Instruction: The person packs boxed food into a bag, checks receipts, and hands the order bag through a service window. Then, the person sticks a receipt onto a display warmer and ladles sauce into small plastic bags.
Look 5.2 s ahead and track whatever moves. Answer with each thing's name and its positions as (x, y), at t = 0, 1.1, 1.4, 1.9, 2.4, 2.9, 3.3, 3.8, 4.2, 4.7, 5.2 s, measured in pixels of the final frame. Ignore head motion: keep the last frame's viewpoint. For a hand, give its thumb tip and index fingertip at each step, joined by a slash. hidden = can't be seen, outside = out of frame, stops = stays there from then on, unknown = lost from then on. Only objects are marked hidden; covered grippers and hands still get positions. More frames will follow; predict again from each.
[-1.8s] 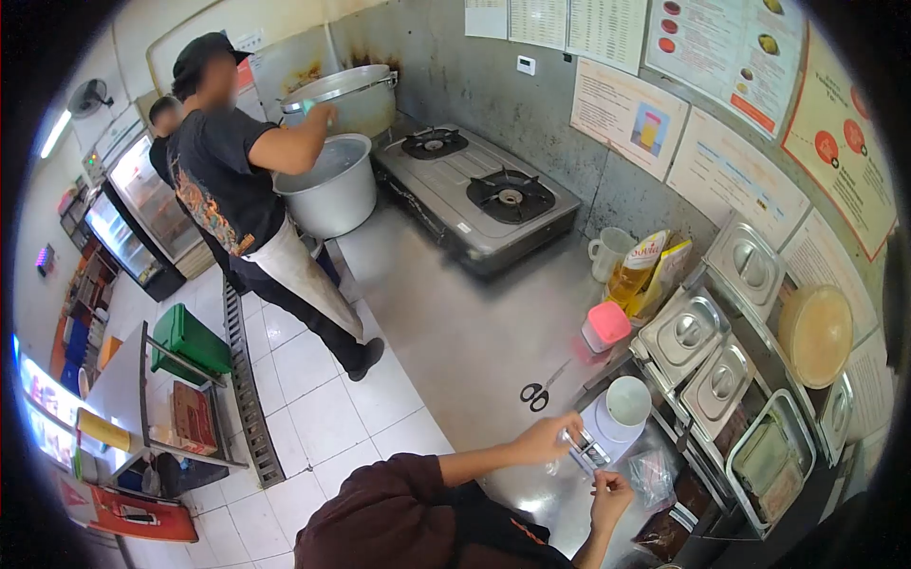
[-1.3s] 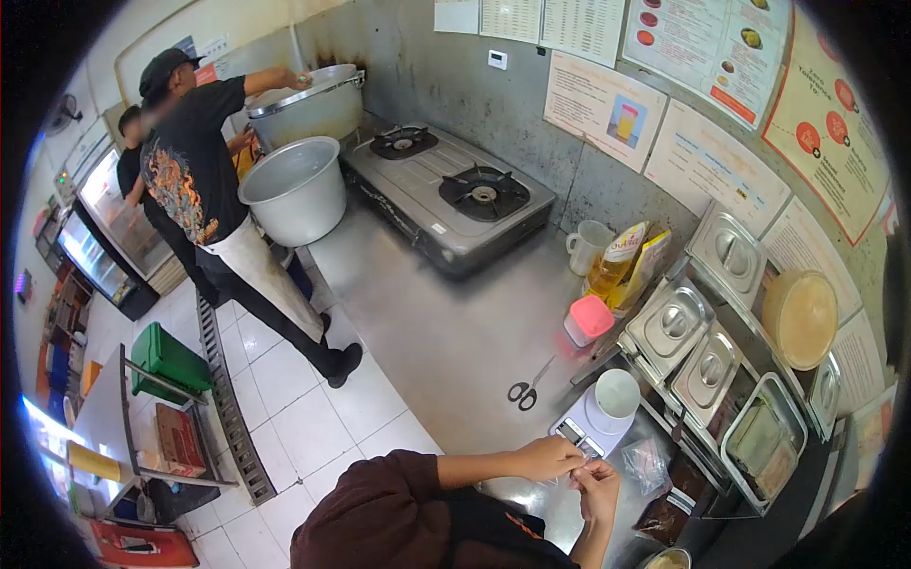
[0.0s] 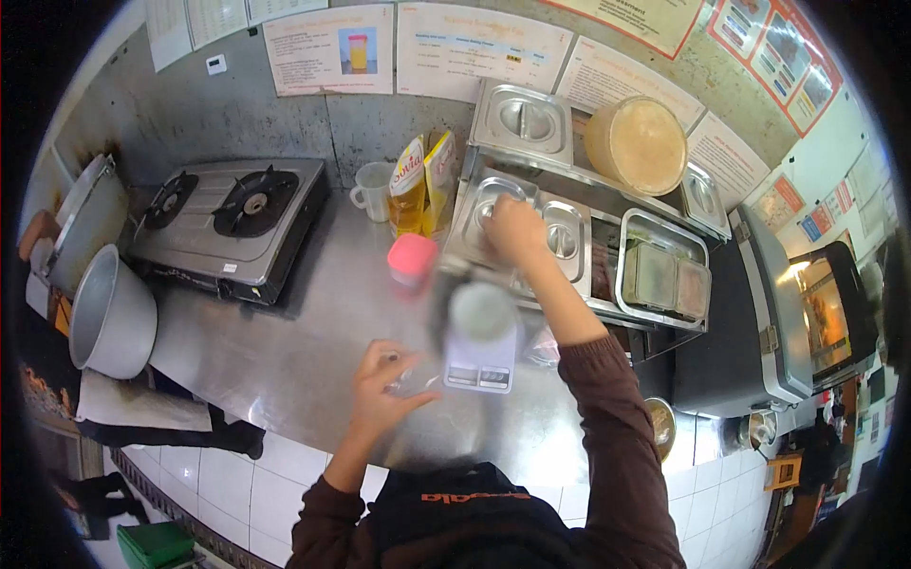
small clear plastic zip bag: (413, 381) (314, 383) (296, 390) (409, 390) (523, 385) (546, 390) (494, 370) (486, 359) (486, 360) (504, 357) (535, 288)
steel pan lid with notch: (564, 239) (564, 239) (562, 250) (617, 373) (555, 423) stops
black long-handled ladle: hidden hidden hidden (553, 285) (553, 285) (553, 285) (576, 271) (573, 249) (593, 279) (593, 291) (598, 285)
left hand: (439, 395)/(417, 350) (342, 397)/(296, 344) (326, 399)/(279, 357) (443, 414)/(408, 357) (541, 406)/(540, 359) (545, 412)/(552, 369) (514, 391)/(504, 345) (501, 382)/(492, 334) (503, 381)/(494, 335) (519, 376)/(512, 329) (551, 313)/(539, 253)
right hand: (489, 220)/(499, 218) (492, 208)/(495, 202) (549, 216)/(552, 217) (614, 366)/(612, 351) (595, 396)/(602, 387) (551, 400)/(556, 377) (580, 274)/(589, 270) (582, 258)/(582, 247) (604, 279)/(602, 272) (613, 290)/(600, 288) (651, 309)/(631, 303)

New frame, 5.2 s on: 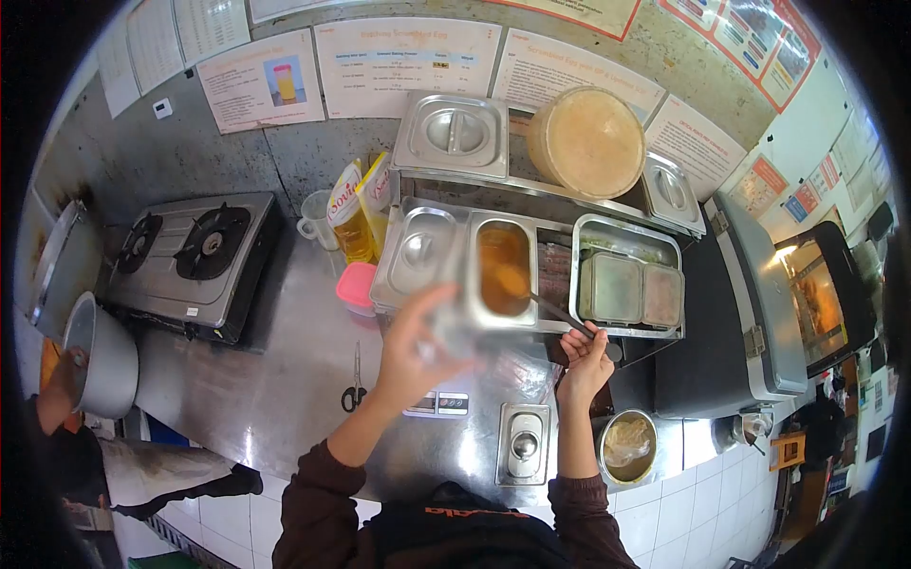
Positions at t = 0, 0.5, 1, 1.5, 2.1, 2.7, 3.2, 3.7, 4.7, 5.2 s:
small clear plastic zip bag: (450, 333) (465, 265) (497, 258) (499, 252) (501, 253) (496, 253) (473, 257) (463, 417) (518, 514) (477, 491)
black long-handled ladle: (548, 306) (578, 282) (615, 216) (614, 225) (615, 238) (603, 252) (601, 221) (509, 315) stops
left hand: (472, 357)/(451, 294) (490, 278)/(466, 237) (524, 282)/(508, 235) (528, 271)/(510, 232) (527, 270)/(511, 231) (524, 269)/(507, 228) (493, 273)/(482, 235) (461, 419)/(485, 388) (501, 488)/(500, 477) (443, 456)/(441, 453)
right hand: (608, 331)/(585, 324) (638, 296)/(615, 291) (690, 237)/(663, 231) (694, 226)/(660, 225) (686, 245)/(657, 239) (654, 285)/(641, 273) (652, 236)/(626, 231) (475, 427)/(486, 392) (520, 500)/(525, 499) (500, 498)/(501, 496)

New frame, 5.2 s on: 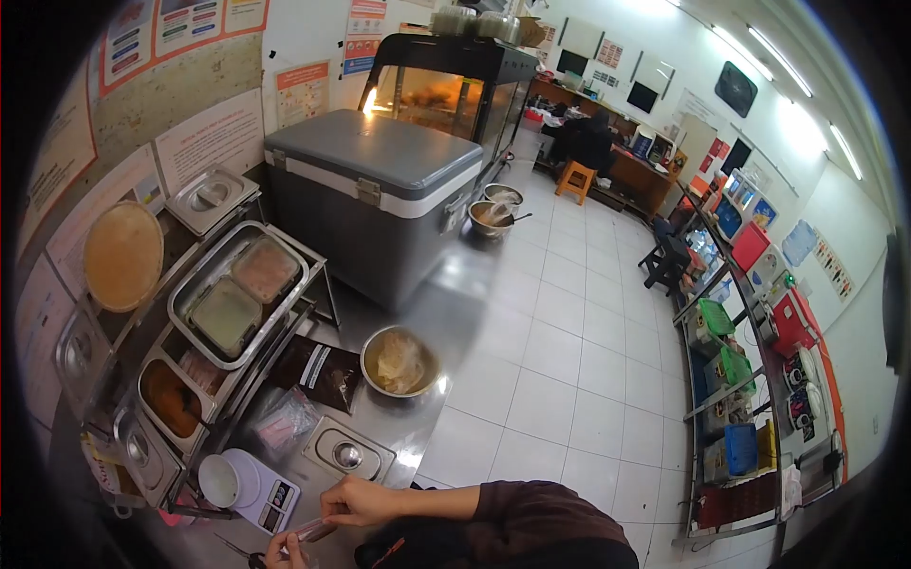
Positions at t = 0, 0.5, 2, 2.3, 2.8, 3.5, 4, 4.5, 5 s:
small clear plastic zip bag: (307, 536) (339, 525) hidden (344, 529) stops
small clear plastic zip bag: hidden hidden (296, 532) (294, 530) (300, 525) (290, 522) (266, 506) (225, 518) (204, 500)
black long-handled ladle: (202, 421) (202, 421) (202, 421) (202, 421) (202, 421) (202, 421) (202, 421) (193, 392) (221, 387)
left hand: (293, 535)/(293, 534) (267, 533)/(257, 532) (297, 538)/(306, 543) (296, 537)/(302, 540) (293, 534)/(296, 539) (294, 536)/(278, 527) (286, 518)/(250, 494) (242, 515)/(212, 501) (224, 498)/(182, 478)
right hand: (331, 520)/(332, 517) (299, 539)/(297, 534) (303, 541)/(307, 536) (300, 537)/(303, 534) (302, 528)/(303, 526) (294, 511)/(294, 507) (270, 503)/(251, 485) (184, 397)/(183, 395) (239, 364)/(229, 372)

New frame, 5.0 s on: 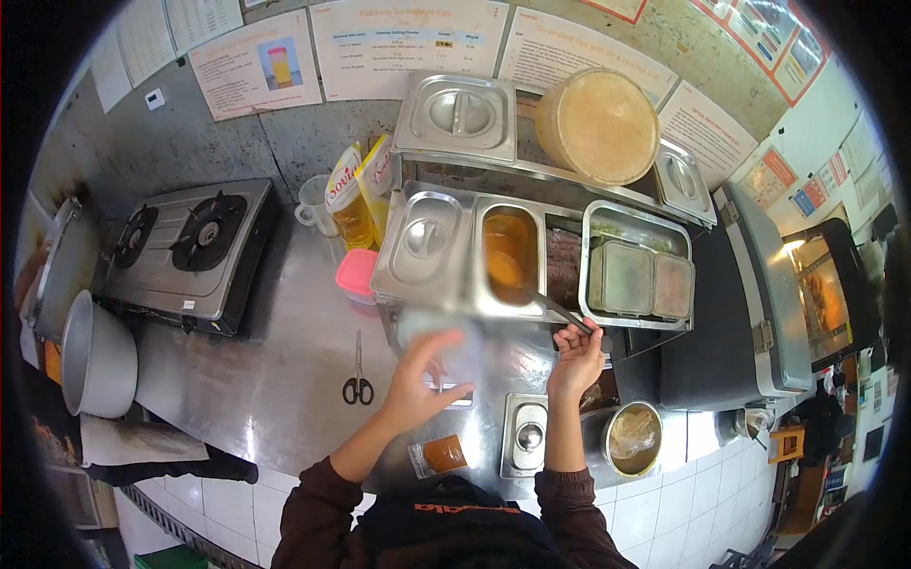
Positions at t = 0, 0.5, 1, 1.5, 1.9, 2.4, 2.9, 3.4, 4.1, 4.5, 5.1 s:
small clear plastic zip bag: (448, 367) (475, 278) (486, 257) (509, 248) (511, 246) (511, 246) (509, 246) (486, 255) (480, 460) (479, 475) (461, 502)
black long-handled ladle: (549, 304) (577, 284) (617, 237) (612, 232) (622, 231) (615, 249) (591, 283) (614, 226) (505, 299) stops
left hand: (466, 389)/(458, 333) (496, 306)/(475, 248) (500, 281)/(489, 235) (524, 273)/(512, 227) (528, 273)/(510, 223) (527, 271)/(508, 222) (526, 269)/(513, 226) (503, 281)/(494, 233) (461, 436)/(468, 416) (468, 466)/(468, 464) (440, 491)/(441, 490)
right hand: (605, 331)/(586, 319) (634, 316)/(615, 304) (684, 278)/(665, 265) (696, 255)/(671, 244) (716, 252)/(683, 241) (695, 282)/(664, 267) (634, 352)/(622, 327) (682, 266)/(653, 249) (486, 441)/(488, 437) (493, 476)/(495, 475) (496, 498)/(497, 500)

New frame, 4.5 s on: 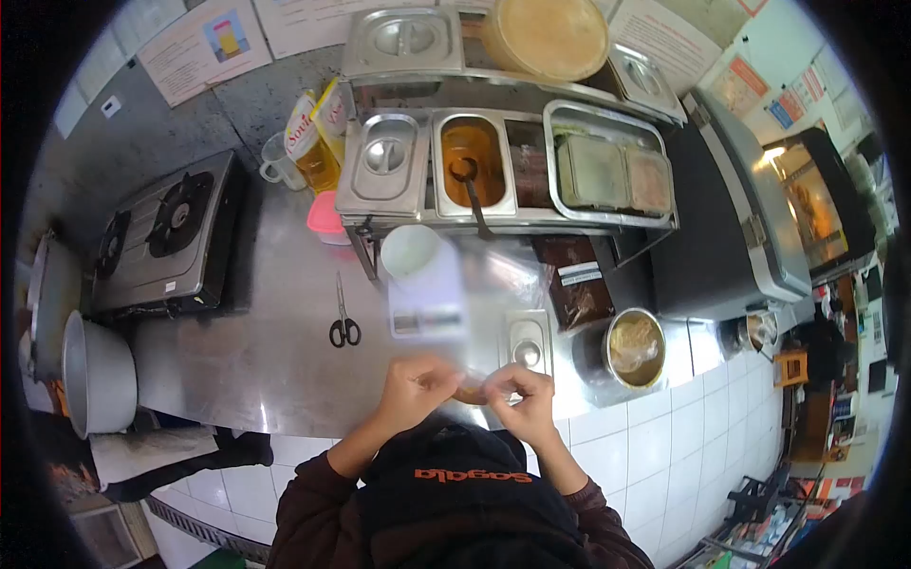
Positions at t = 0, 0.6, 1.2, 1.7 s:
small clear plastic zip bag: (471, 387) (462, 430) (430, 406) (412, 403)
steel pan lid with notch: (528, 350) (528, 350) (577, 360) (478, 152)
left hand: (457, 378)/(457, 376) (438, 420)/(440, 419) (416, 394)/(411, 392) (418, 418)/(414, 414)
right hand: (486, 386)/(488, 384) (498, 420)/(500, 423) (618, 360)/(634, 347) (477, 182)/(466, 171)

